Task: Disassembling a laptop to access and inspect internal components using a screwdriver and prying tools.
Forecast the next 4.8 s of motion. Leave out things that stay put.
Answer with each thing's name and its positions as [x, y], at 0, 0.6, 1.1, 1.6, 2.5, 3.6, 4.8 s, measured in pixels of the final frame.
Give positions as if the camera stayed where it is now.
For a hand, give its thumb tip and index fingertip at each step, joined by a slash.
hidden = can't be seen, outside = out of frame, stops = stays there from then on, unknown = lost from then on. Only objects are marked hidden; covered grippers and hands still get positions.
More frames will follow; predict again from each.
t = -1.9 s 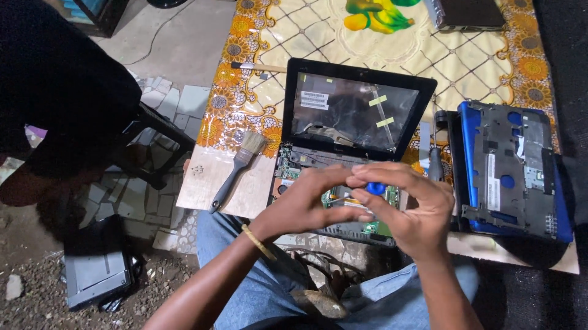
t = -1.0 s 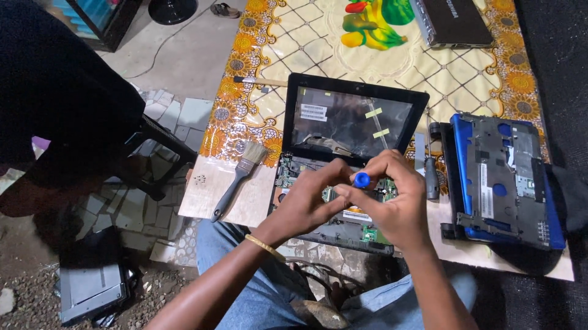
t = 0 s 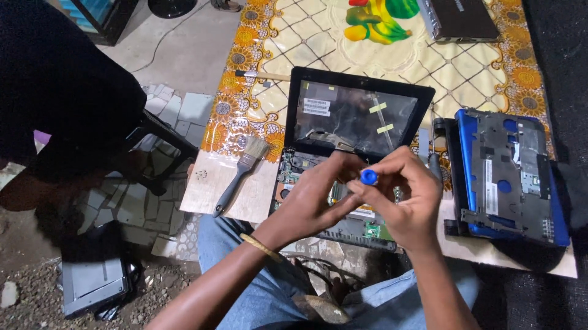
blue-capped long screwdriver: [367, 178] [383, 194] [365, 197] [375, 206] [231, 269] [266, 166] [266, 166]
gray laptop palmrest panel: [508, 176] [508, 176] [508, 176] [508, 176] [508, 176] [521, 183] [368, 239]
left hand: [368, 197]/[371, 173] [366, 199]/[369, 194] [357, 210]/[365, 191] [359, 208]/[370, 203] [238, 273]/[238, 270] [266, 198]/[261, 178] [272, 252]/[289, 237]
right hand: [353, 182]/[365, 172] [352, 191]/[364, 183] [351, 194]/[365, 191] [354, 208]/[360, 192] [366, 304]/[360, 295] [507, 204]/[556, 197] [343, 298]/[355, 272]

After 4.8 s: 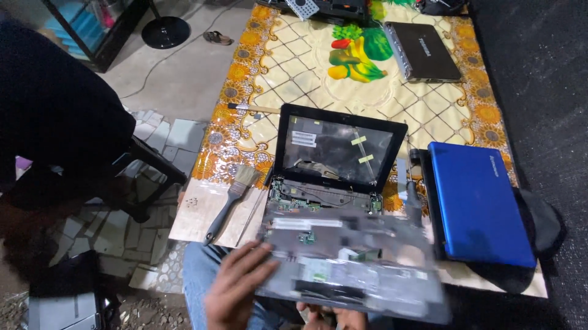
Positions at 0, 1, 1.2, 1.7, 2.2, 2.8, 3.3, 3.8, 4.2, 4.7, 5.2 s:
gray laptop palmrest panel: [349, 263] [158, 230] [205, 218] [356, 186] [345, 174] [350, 169] [351, 168] [352, 170] stops
opened black laptop: [328, 187] [329, 172] [331, 173] [339, 177] [338, 176] [339, 178] [340, 179] [339, 179] stops
left hand: [260, 279]/[276, 263] [137, 313]/[145, 296] [159, 294]/[154, 277] [278, 170]/[293, 166] [283, 161]/[296, 156] [288, 164]/[298, 159] [288, 166]/[299, 160] [292, 164]/[300, 160] [311, 162]/[326, 159] [309, 158]/[323, 154] [312, 162]/[324, 158]
right hand: [329, 325]/[340, 297] [399, 140]/[408, 130] [397, 146]/[409, 142] [412, 145]/[415, 148] [426, 146]/[419, 143] [420, 155]/[414, 142] [416, 156]/[413, 142] [414, 156]/[412, 143] [411, 151]/[414, 143] stops

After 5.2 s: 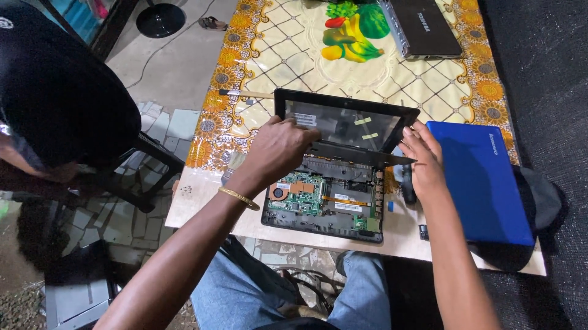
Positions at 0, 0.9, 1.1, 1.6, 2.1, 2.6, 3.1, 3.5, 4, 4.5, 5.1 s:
left hand: [303, 145]/[316, 140] [309, 146]/[321, 141] [308, 147]/[323, 142] [304, 147]/[317, 143] [305, 145]/[318, 140] [301, 142]/[321, 137] [301, 150]/[324, 138] [300, 153]/[325, 141] [302, 155]/[325, 142] [303, 152]/[325, 142] [307, 133]/[328, 128]
right hand: [406, 133]/[409, 121] [409, 131]/[411, 122] [411, 129]/[413, 121] [409, 129]/[412, 122] [408, 129]/[410, 122] [408, 128]/[410, 123] [427, 118]/[416, 114] [421, 114]/[415, 114] stops

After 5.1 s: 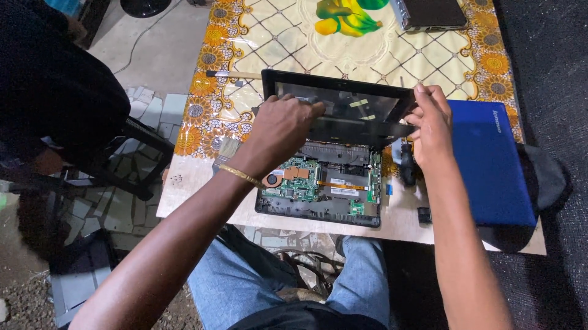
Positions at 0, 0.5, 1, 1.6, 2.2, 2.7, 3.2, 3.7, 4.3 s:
gray laptop palmrest panel: [344, 129] [339, 131] [338, 154] [321, 181] [324, 180] [321, 180] [322, 180] [323, 182] [318, 182]
left hand: [298, 117]/[321, 111] [297, 122]/[319, 116] [294, 154]/[313, 142] [290, 203]/[310, 185] [290, 211]/[312, 187] [287, 224]/[312, 186] [344, 218]/[333, 174] [339, 218]/[328, 175] [322, 218]/[314, 177]
right hand: [419, 88]/[417, 99] [419, 99]/[416, 107] [420, 126]/[414, 129] stops

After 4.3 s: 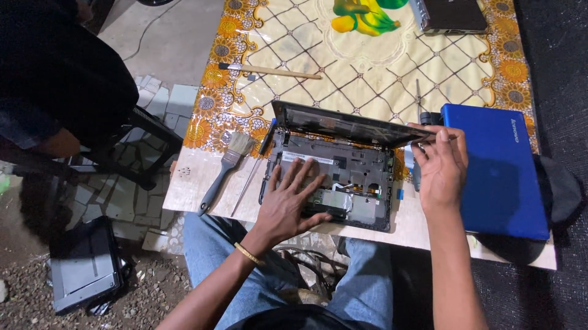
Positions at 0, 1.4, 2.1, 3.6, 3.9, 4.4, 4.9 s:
gray laptop palmrest panel: [329, 182] [339, 183] [339, 183] [335, 181] [335, 182] [336, 194] [339, 203]
left hand: [331, 218]/[326, 176] [290, 167]/[282, 138] [287, 170]/[276, 141] [291, 171]/[286, 148] [292, 172]/[288, 151] [271, 164]/[269, 153] [294, 142]/[293, 137]
right hand: [445, 132]/[435, 132] [447, 139]/[437, 139] [393, 195]/[407, 181] [384, 194]/[395, 181] [384, 196]/[397, 182] [395, 204]/[404, 188] [398, 213]/[411, 197]

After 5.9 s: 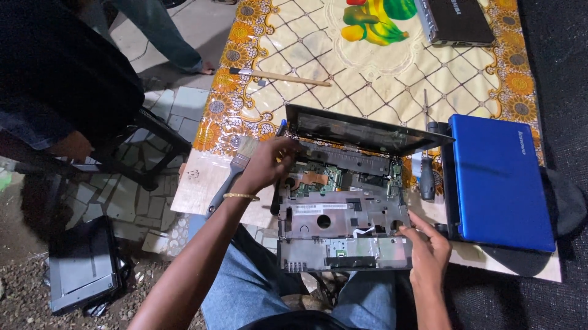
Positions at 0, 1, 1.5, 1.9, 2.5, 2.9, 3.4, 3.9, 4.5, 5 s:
gray laptop palmrest panel: [344, 231] [364, 251] [342, 187] [343, 187] [347, 194] [342, 187] [341, 185] [344, 183] [339, 185] [339, 186]
left hand: [288, 156]/[304, 152] [315, 190]/[315, 183] [288, 181]/[283, 163] [291, 184]/[288, 170] [288, 155]/[290, 146] [287, 151]/[287, 144] [294, 169]/[284, 144] [310, 214]/[315, 185] [303, 215]/[311, 197] [302, 218]/[309, 200]
right hand: [400, 230]/[410, 211] [424, 246]/[436, 226] [394, 198]/[408, 187] [396, 196]/[410, 188] [404, 199]/[418, 186] [399, 197]/[411, 187] [393, 192]/[406, 181] [393, 189]/[402, 176] [397, 194]/[402, 183] [389, 196]/[402, 183]

